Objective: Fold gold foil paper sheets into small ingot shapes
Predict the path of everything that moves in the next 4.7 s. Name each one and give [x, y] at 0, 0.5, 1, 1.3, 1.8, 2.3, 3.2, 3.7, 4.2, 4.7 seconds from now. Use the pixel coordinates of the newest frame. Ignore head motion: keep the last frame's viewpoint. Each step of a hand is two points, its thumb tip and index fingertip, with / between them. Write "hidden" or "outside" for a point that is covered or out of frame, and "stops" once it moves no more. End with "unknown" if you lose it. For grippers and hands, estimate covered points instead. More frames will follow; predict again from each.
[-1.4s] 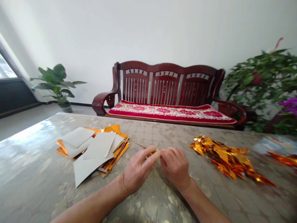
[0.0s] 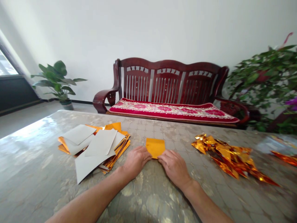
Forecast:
gold foil paper sheet with white back: [155, 148] [155, 149] [155, 149] [155, 149] [155, 149] [155, 148] [155, 152] [155, 151] [159, 156] [157, 152]
left hand: [151, 156]/[151, 160] [148, 152]/[146, 157] [147, 153]/[144, 155] [148, 153]/[144, 156] [147, 154]/[143, 156] [152, 163]/[153, 163] [145, 153]/[141, 149] [143, 151]/[144, 146] [151, 155]/[155, 144] [149, 149]/[153, 148]
right hand: [160, 159]/[158, 160] [162, 154]/[160, 155] [162, 155]/[160, 157] [162, 155]/[160, 156] [162, 156]/[161, 156] [158, 159]/[156, 158] [161, 167]/[157, 170] [160, 163]/[156, 166] [159, 157]/[153, 150] [166, 153]/[164, 150]

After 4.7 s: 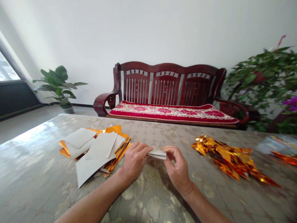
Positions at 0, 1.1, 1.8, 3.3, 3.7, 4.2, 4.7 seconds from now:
left hand: [150, 151]/[153, 150] [150, 161]/[149, 165] [148, 157]/[146, 160] [148, 154]/[144, 157] [148, 155]/[145, 159] [147, 157]/[145, 156] [151, 167]/[154, 165]
right hand: [166, 156]/[164, 153] [163, 163]/[160, 165] [163, 160]/[162, 162] [162, 158]/[163, 158] [162, 159]/[163, 159] [163, 159]/[164, 158] [159, 163]/[156, 162]

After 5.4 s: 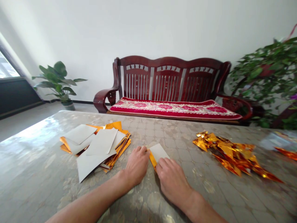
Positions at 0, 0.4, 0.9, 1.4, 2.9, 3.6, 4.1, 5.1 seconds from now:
gold foil paper sheet with white back: [158, 155] [151, 163] [151, 164] [151, 164] [156, 156] [155, 156] [154, 153] [153, 151]
left hand: [147, 158]/[150, 157] [146, 153]/[153, 146] [147, 151]/[154, 144] [147, 151]/[154, 142] [152, 167]/[158, 160] [153, 169]/[153, 154] [146, 156]/[150, 154] [146, 151]/[144, 152]
right hand: [161, 171]/[157, 173] [159, 158]/[152, 157] [157, 157]/[151, 155] [157, 156]/[151, 154] [165, 158]/[162, 159] [163, 166]/[162, 160] [163, 158]/[162, 158] [162, 150]/[161, 152]

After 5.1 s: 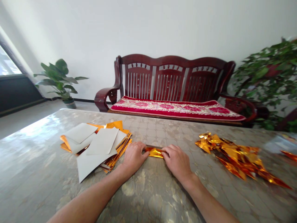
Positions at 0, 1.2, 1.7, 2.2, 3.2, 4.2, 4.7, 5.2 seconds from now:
left hand: [148, 151]/[145, 152] [144, 147]/[143, 150] [145, 148]/[143, 150] [145, 148]/[144, 146] [155, 167]/[160, 154] [152, 162]/[156, 165] [154, 157]/[152, 160] [148, 155]/[153, 157]
right hand: [164, 151]/[162, 153] [165, 151]/[164, 154] [165, 151]/[164, 148] [165, 151]/[166, 152] [162, 155]/[160, 158] [160, 159]/[159, 161] [161, 157]/[161, 160] [158, 155]/[158, 157]

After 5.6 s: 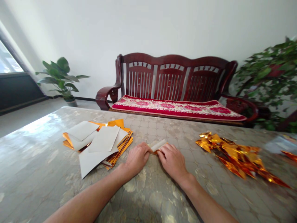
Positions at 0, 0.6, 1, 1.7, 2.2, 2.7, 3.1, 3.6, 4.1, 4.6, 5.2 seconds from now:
gold foil paper sheet with white back: [157, 147] [157, 148] [157, 148] [157, 148] [157, 148] [157, 148] [157, 148] [159, 148] [160, 152] [161, 155] [161, 157]
left hand: [147, 153]/[152, 154] [146, 152]/[150, 153] [148, 152]/[150, 154] [152, 150]/[149, 153] [151, 151]/[149, 152] [151, 151]/[148, 152] [152, 152]/[151, 149] [155, 157]/[156, 159] [161, 162]/[160, 159] [161, 161]/[161, 160] [161, 163]/[161, 155]
right hand: [159, 150]/[160, 155] [159, 151]/[160, 154] [159, 150]/[160, 154] [160, 151]/[161, 155] [161, 151]/[162, 155] [162, 151]/[162, 153] [161, 151]/[163, 151] [163, 149]/[164, 151] [163, 151]/[164, 156] [165, 148]/[167, 148] [163, 148]/[162, 149]

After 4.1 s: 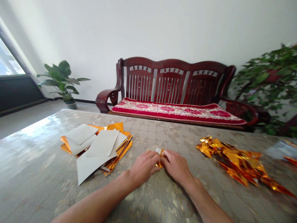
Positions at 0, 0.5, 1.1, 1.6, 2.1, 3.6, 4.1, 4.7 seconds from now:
gold foil paper sheet with white back: [160, 157] [161, 160] [161, 163] [160, 164] [160, 165] [160, 165] [160, 159] [155, 157]
left hand: [161, 168]/[159, 165] [161, 167]/[161, 166] [160, 168]/[161, 161] [160, 169]/[160, 161] [159, 168]/[160, 160] [159, 168]/[158, 158] [161, 171]/[163, 171] [151, 167]/[153, 166]
right hand: [163, 156]/[164, 161] [165, 153]/[166, 153] [163, 153]/[162, 154] [163, 154]/[160, 156] [161, 156]/[159, 156] [165, 159]/[158, 161] [163, 158]/[159, 163] [162, 161]/[155, 162]

